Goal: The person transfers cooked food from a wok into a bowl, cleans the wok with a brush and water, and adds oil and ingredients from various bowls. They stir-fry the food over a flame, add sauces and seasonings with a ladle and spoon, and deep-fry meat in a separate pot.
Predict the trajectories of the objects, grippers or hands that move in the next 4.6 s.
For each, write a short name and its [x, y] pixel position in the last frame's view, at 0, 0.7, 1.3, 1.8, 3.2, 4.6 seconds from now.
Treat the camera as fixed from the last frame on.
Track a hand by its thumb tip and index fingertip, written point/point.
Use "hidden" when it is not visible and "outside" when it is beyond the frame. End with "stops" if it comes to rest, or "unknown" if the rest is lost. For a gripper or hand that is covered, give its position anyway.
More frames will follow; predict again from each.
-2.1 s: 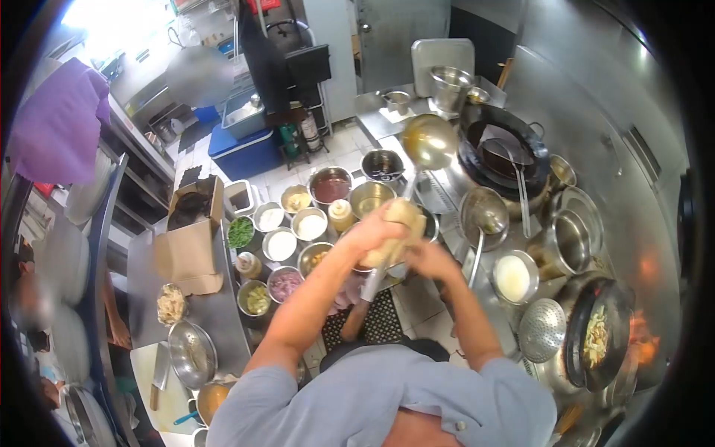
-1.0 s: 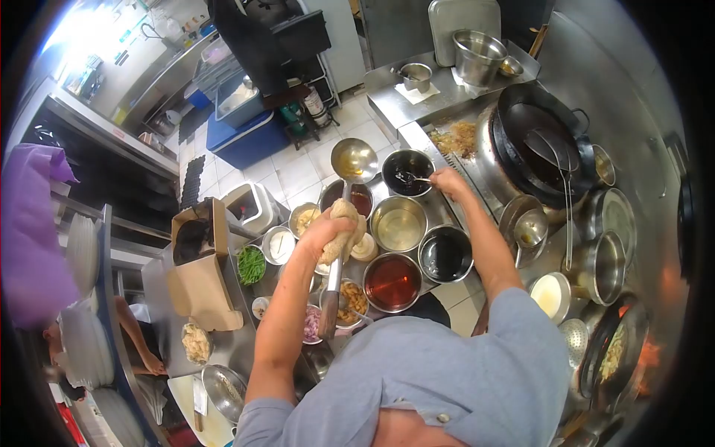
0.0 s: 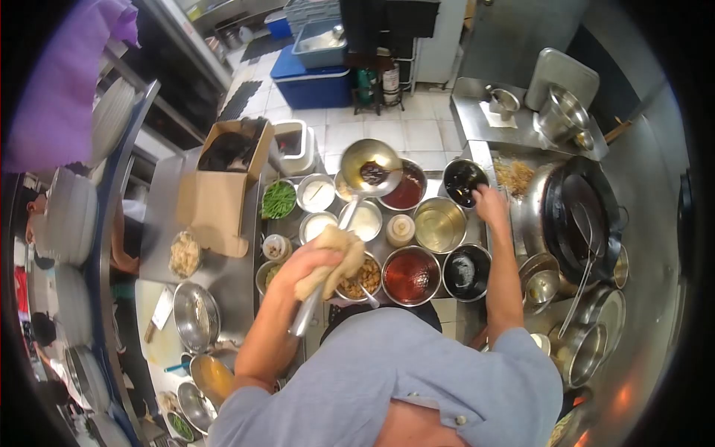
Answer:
steel ladle with dark wooden grip: [350, 212] [293, 291] [299, 291] [302, 286] [296, 315] [254, 345]
beige cloth: [334, 259] [300, 341] [305, 338] [305, 334] [299, 358] [275, 369]
small seasoning spoon: [361, 181] [349, 180] [351, 179] [386, 181] [300, 244] hidden
small seasoning shaker jar: [276, 247] [276, 247] [276, 247] [276, 247] [276, 247] [242, 272]
left hand: [341, 256]/[352, 245] [301, 341]/[306, 322] [306, 337]/[309, 317] [309, 328]/[311, 309] [302, 355]/[307, 338] [271, 364]/[274, 351]
right hand: [474, 192]/[477, 188] [366, 169]/[366, 169] [369, 173]/[368, 175] [384, 158]/[380, 162] [335, 222]/[333, 222] [246, 262]/[231, 263]

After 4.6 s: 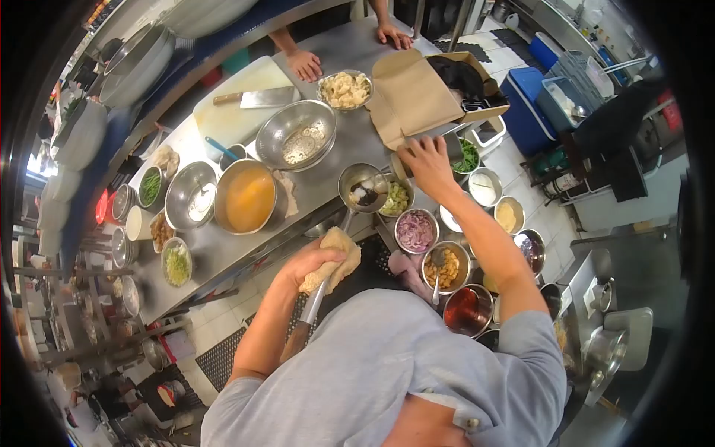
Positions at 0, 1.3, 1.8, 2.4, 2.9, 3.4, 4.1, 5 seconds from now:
steel ladle with dark wooden grip: [345, 223] [394, 256] [419, 298] [443, 277] [415, 285] [316, 321] outside outside
beige cloth: [334, 259] [354, 291] [372, 319] [405, 290] [375, 306] [321, 311] [292, 417] outside
small seasoning shaker jar: [400, 165] [439, 182] [439, 182] [439, 182] [439, 182] [439, 182] hidden hidden
squeeze bottle of amber oil: hidden [499, 281] [542, 251] [549, 242] [517, 272] [468, 350] hidden hidden
left hand: [343, 255]/[347, 245] [370, 296]/[379, 285] [397, 336]/[399, 317] [429, 306]/[429, 299] [397, 322]/[400, 312] [317, 326]/[330, 322] [290, 435]/[303, 446] outside
right hand: [415, 165]/[406, 150] [487, 295]/[519, 277] [524, 275]/[553, 250] [519, 243]/[521, 236] [500, 276]/[522, 257] [447, 361]/[425, 355] outside outside

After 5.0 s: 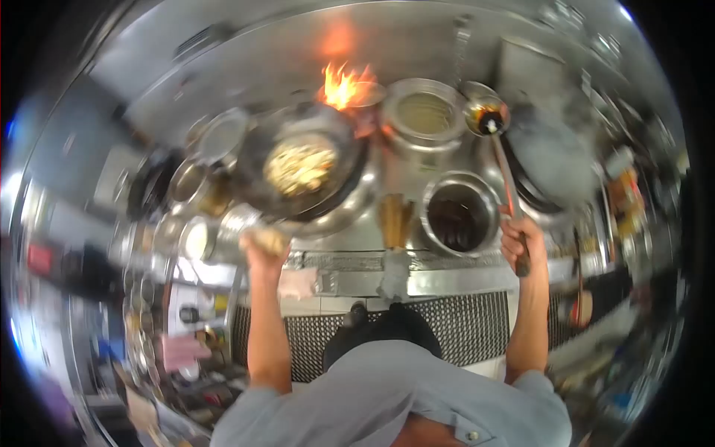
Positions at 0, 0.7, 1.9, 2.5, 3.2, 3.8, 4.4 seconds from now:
steel ladle with dark wooden grip: [503, 165] [295, 198] [323, 162] [286, 204] [339, 212] stops
beige cloth: [267, 239] [276, 216] [310, 273] [294, 280] stops
black wok of stir-fry: [299, 162] [285, 165] [296, 160] stops
mesh strainer with wooden handle: hidden hidden hidden hidden [599, 269] [622, 223] [588, 156]
left hand: [250, 229]/[269, 226] [274, 214]/[262, 222] [301, 276]/[290, 269] [282, 275]/[262, 266] [420, 333]/[418, 331] [593, 278]/[587, 269] [571, 202]/[563, 203]
right hand: [512, 222]/[501, 211] [313, 215]/[300, 217] [333, 207]/[330, 187] [300, 217]/[286, 219] [535, 268]/[546, 255] [584, 284]/[591, 267] [592, 271]/[584, 268]

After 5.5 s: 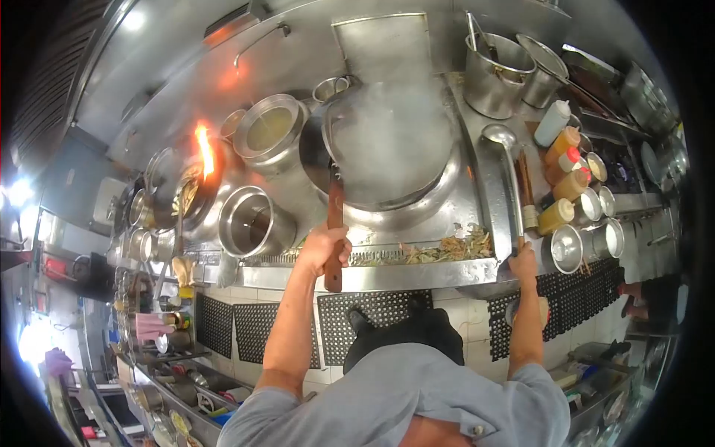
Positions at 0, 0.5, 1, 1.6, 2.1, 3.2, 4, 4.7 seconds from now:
mesh strainer with wooden handle: [334, 173] [346, 166] [463, 266] [465, 252] stops
long steel ladle with light wooden grip: [513, 182] [514, 186] [550, 244] [512, 226] [512, 224] [516, 226] [519, 230] [503, 217]
large dark wok with loop handles: [385, 145] [385, 145] [385, 145] [377, 142] [368, 149] [372, 151] stops
left hand: [343, 229]/[347, 229] [368, 265]/[369, 253] [462, 321]/[469, 323] [366, 193]/[368, 201] [358, 202]/[356, 212] [369, 217]/[371, 231] [374, 224]/[379, 239] [378, 225]/[386, 240]
right hand: [517, 255]/[524, 248] [489, 273]/[492, 275] [502, 354]/[507, 350] [500, 332]/[503, 329] [496, 332]/[500, 328] [501, 329]/[506, 324] [506, 329]/[510, 325] [509, 319]/[510, 316]

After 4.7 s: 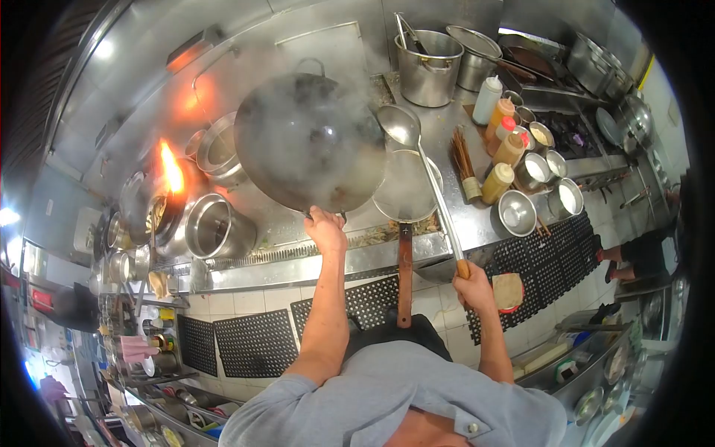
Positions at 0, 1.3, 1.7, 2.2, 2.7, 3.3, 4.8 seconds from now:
mesh strainer with wooden handle: [404, 226] [404, 226] [407, 230] [377, 242] [148, 236] [105, 254] [385, 247]
long steel ladle with light wooden grip: [431, 184] [396, 157] [476, 199] [481, 221] [180, 243] [117, 240] [404, 245]
left hand: [312, 206]/[321, 217] [292, 187]/[300, 193] [407, 267]/[413, 276] [369, 293]/[379, 293] [167, 277]/[179, 269] [118, 262]/[118, 265] [391, 288]/[401, 292]
right hand: [457, 280]/[457, 277] [416, 249]/[418, 242] [458, 279]/[464, 273] [471, 294]/[474, 288] [238, 278]/[227, 279] [143, 248]/[147, 247] [412, 306]/[412, 304]

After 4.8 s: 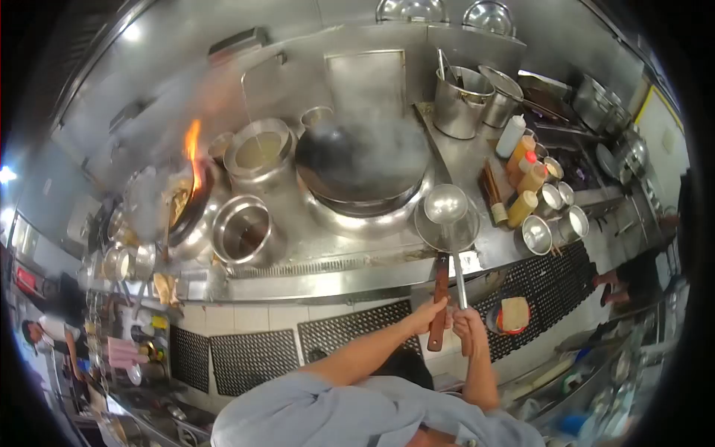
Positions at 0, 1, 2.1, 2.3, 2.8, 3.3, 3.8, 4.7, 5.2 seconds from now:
mesh strainer with wooden handle: [442, 257] [421, 255] hidden hidden hidden hidden hidden hidden hidden
long steel ladle with light wooden grip: [456, 257] [432, 251] hidden hidden hidden hidden hidden hidden hidden
steel bowl of floured meat: outside outside outside outside outside [151, 390] [139, 387] [111, 364] [89, 339]
wire skimmer with long metal handle: hidden hidden hidden hidden hidden hidden [70, 271] [81, 234] hidden
left hand: [439, 299]/[444, 304] [317, 399]/[317, 398] outside outside outside [166, 398]/[167, 397] [151, 399]/[151, 397] [117, 374]/[119, 373] [95, 350]/[96, 347]
right hand: [458, 315]/[456, 314] [364, 286]/[364, 279] [229, 299]/[224, 288] [225, 296]/[221, 282] [187, 366]/[180, 355] [161, 392]/[156, 394] [96, 337]/[97, 330] [98, 243]/[102, 240] [107, 258]/[108, 256]

